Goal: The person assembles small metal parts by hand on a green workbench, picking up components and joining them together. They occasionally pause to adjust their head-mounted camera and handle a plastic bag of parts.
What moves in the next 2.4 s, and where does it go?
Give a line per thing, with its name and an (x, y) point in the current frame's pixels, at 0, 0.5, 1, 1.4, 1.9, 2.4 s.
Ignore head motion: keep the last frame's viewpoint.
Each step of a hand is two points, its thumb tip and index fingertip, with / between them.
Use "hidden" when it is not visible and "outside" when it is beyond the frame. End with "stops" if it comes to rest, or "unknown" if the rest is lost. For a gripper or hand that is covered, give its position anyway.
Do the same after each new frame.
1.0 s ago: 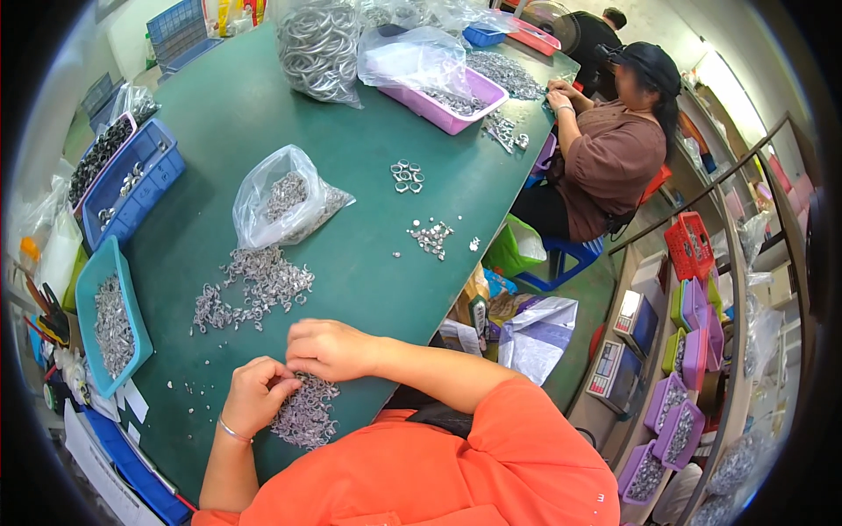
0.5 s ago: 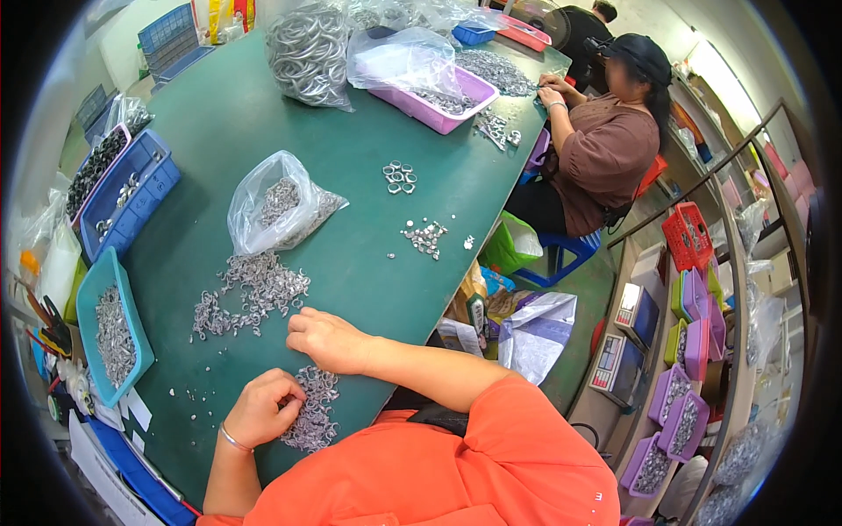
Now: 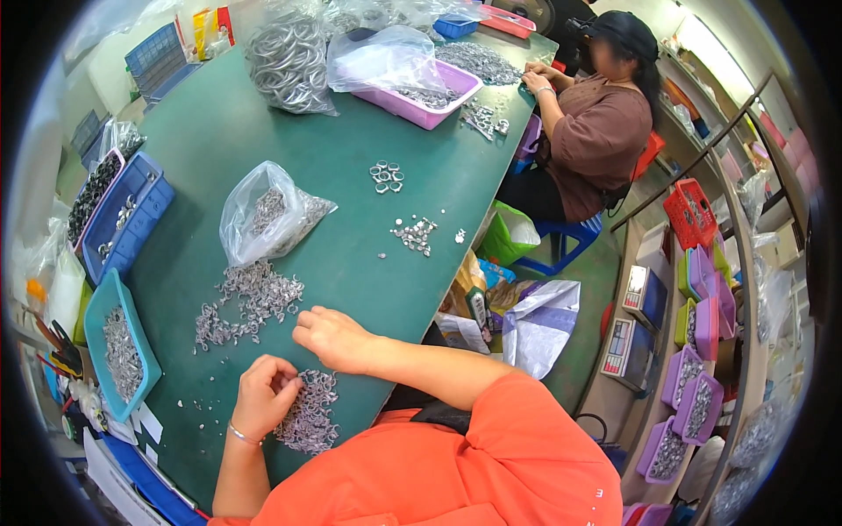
small silver metal clasp part: hidden hidden hidden (285, 314) (287, 315) (294, 329)
left hand: (299, 384)/(293, 377) (292, 375)/(287, 374) (287, 360)/(278, 345) (290, 343)/(281, 330) (297, 343)/(286, 329) (297, 341)/(290, 335)
right hand: (314, 345)/(307, 340) (304, 341)/(287, 334) (298, 340)/(282, 327) (298, 340)/(287, 334) (307, 333)/(299, 327) (305, 335)/(300, 332)

